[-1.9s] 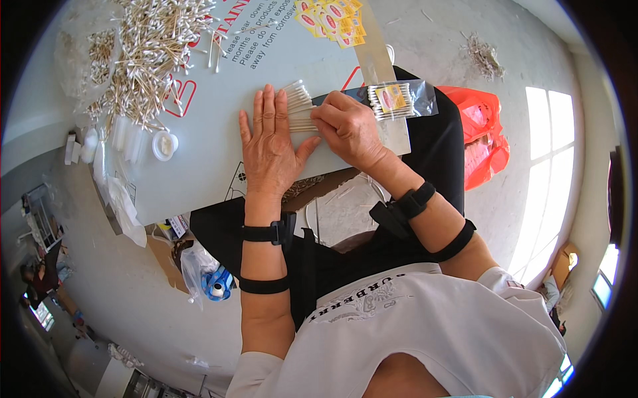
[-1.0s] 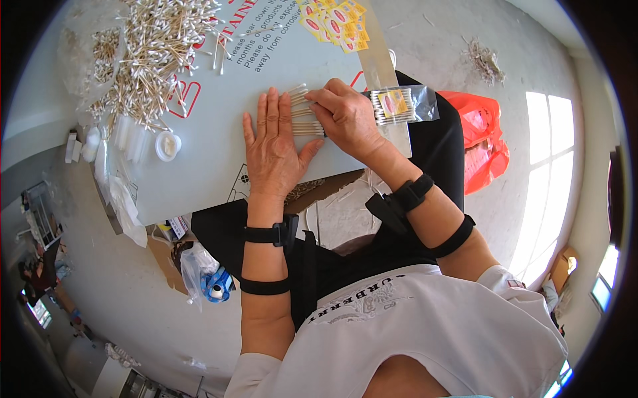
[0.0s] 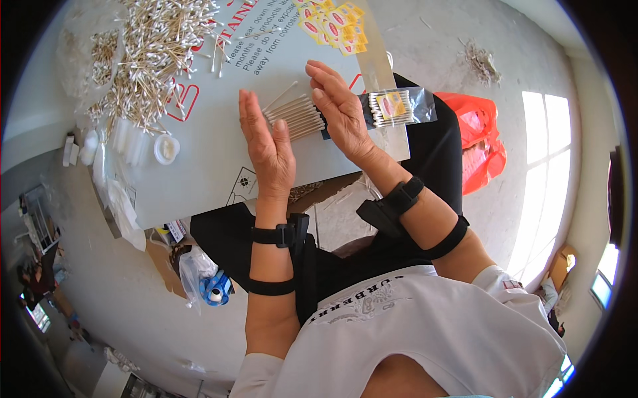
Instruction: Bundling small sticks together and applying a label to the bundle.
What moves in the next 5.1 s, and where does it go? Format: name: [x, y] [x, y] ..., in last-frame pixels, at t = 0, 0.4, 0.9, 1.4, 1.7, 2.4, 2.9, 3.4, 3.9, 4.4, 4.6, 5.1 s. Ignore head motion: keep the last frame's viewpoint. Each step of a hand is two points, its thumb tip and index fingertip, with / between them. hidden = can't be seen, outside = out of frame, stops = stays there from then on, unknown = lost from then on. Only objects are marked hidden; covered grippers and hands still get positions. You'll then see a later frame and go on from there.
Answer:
bunch of cotton swabs: [295, 116] [303, 114] [314, 115] [345, 114] [339, 119] [332, 119] stops
left hand: [293, 118]/[261, 89] [291, 108]/[284, 87] [292, 98]/[286, 77] [323, 95]/[317, 74] [335, 135]/[320, 94] [349, 147]/[322, 103] unknown
right hand: [310, 97]/[305, 71] [309, 84]/[300, 63] [329, 97]/[323, 74] [361, 96]/[357, 74] [346, 139]/[339, 94] [342, 136]/[334, 105] [344, 138]/[334, 109] [351, 136]/[345, 111] [352, 136]/[350, 131] [351, 129]/[355, 122] [350, 125]/[354, 120] [346, 130]/[337, 102]

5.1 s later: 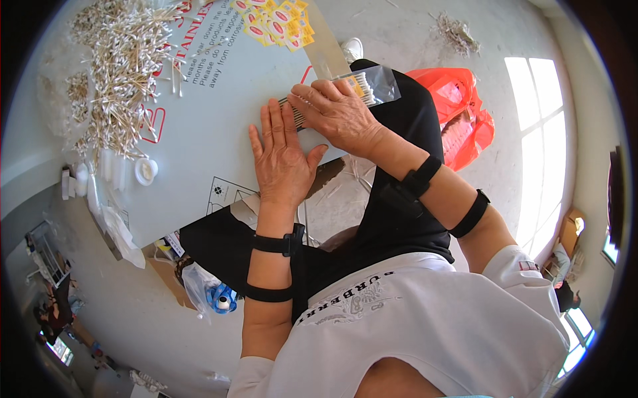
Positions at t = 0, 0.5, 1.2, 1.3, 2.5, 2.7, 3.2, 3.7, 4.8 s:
bunch of cotton swabs: [295, 112] [303, 108] [321, 103] [322, 103] [328, 100] [331, 99] [339, 96] [348, 94] [345, 96]
clear swab packet with yellow label: [365, 88] [342, 94] hidden hidden [350, 91] stops
left hand: [323, 145]/[286, 103] [319, 144]/[286, 104] [344, 137]/[312, 95] [344, 137]/[312, 94] [308, 96]/[281, 71] [309, 94]/[285, 70] [316, 96]/[292, 70] [325, 95]/[300, 69] [308, 93]/[294, 67]
right hand: [310, 124]/[295, 98] [343, 100]/[339, 64] unknown

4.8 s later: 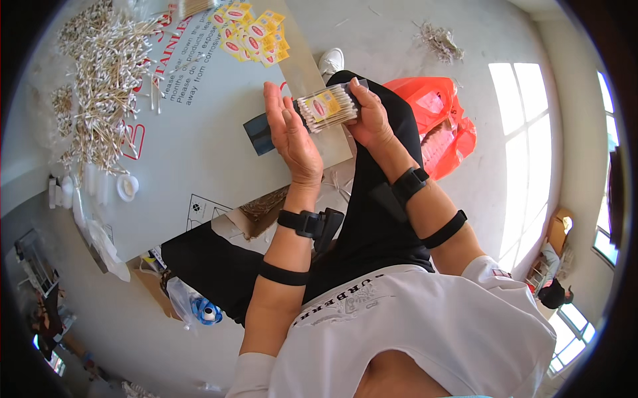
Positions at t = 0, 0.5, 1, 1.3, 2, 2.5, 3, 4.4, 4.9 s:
bunch of cotton swabs: hidden hidden hidden hidden hidden hidden [187, 112] [228, 126] [229, 124]
left hand: [281, 111]/[269, 83] [297, 108]/[281, 81] [299, 108]/[285, 79] [277, 116]/[268, 87] [265, 129]/[255, 107] [169, 108]/[155, 106] [183, 132]/[177, 132] [237, 128]/[203, 104] [239, 130]/[205, 109]
right hand: [353, 77]/[344, 90] [346, 78]/[339, 93] [347, 80]/[338, 93] [354, 82]/[342, 92] [344, 100]/[345, 93] [260, 120]/[258, 107] [164, 66]/[176, 45] [189, 58]/[195, 50] [211, 65]/[214, 62]

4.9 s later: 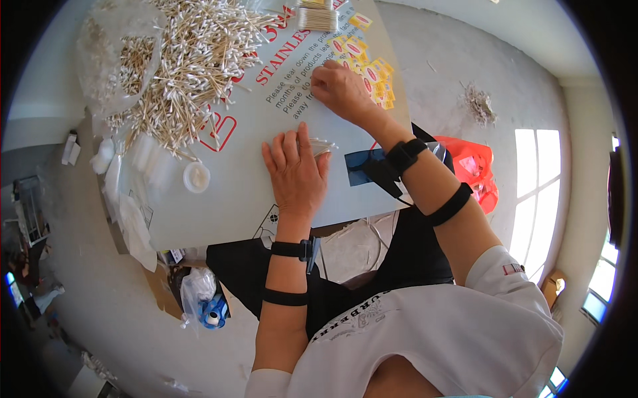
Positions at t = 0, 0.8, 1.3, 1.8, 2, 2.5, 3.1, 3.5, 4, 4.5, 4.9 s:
bunch of cotton swabs: [321, 147] [322, 142] [323, 139] [320, 135] [321, 136] [324, 140] [326, 141] [320, 140] [309, 144] [314, 149] [307, 153]
single cotton swab: hidden hidden [273, 102] [374, 242] hidden hidden hidden hidden hidden hidden hidden
right hand: [315, 85]/[317, 83] [234, 85]/[241, 78] [272, 98]/[280, 101] [374, 246]/[376, 245] [360, 236]/[358, 234] [238, 95]/[252, 86] [264, 102]/[272, 98] [314, 107]/[317, 100] [312, 115]/[312, 110] [336, 140]/[333, 130] [327, 155]/[324, 145]

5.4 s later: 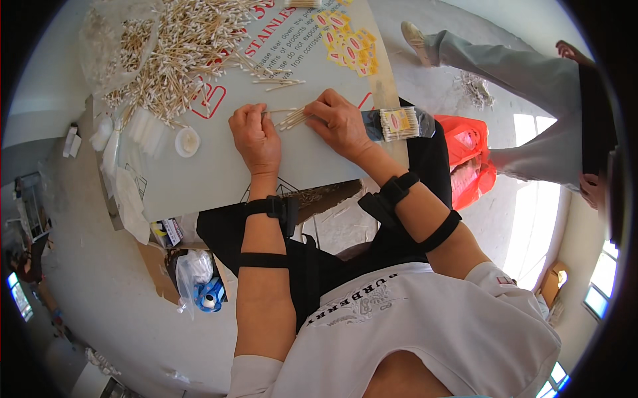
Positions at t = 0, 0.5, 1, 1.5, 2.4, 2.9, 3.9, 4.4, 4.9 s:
bunch of cotton swabs: [292, 118] [297, 132] [299, 133] [308, 129] stops
left hand: [266, 116]/[264, 105] [283, 125]/[280, 122] [280, 130]/[278, 119] [272, 107]/[273, 101] [283, 113]/[280, 109] [290, 109]/[285, 105] [282, 111]/[280, 99] [280, 117]/[266, 99] [318, 148]/[295, 113]
right hand: [311, 121]/[309, 112] [312, 134]/[313, 130] [314, 133]/[313, 125] [314, 108]/[315, 105] [288, 84]/[291, 81] [297, 87]/[299, 88] [305, 95]/[304, 94] [319, 107]/[314, 91] [337, 111]/[328, 99]

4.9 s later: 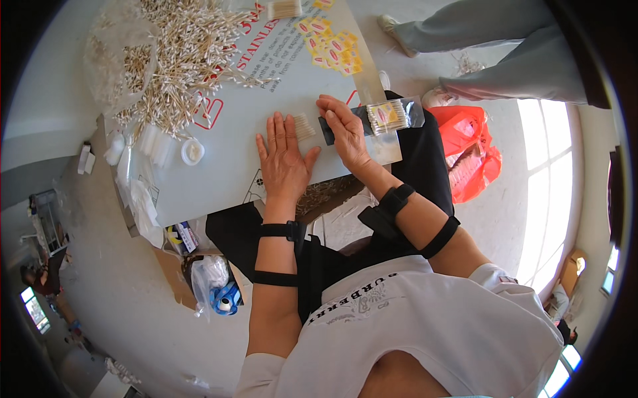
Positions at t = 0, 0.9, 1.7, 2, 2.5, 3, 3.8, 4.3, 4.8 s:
left hand: [315, 147]/[289, 116] [277, 146]/[256, 131] [242, 186]/[223, 182] [227, 188]/[202, 194] [221, 183]/[206, 191] [222, 197]/[207, 206] [223, 203]/[209, 204] stops
right hand: [328, 110]/[319, 100] [345, 157]/[347, 155] [411, 138]/[442, 111] [410, 138]/[439, 116] [408, 139]/[435, 116] [410, 140]/[438, 114] [414, 134]/[439, 118] stops

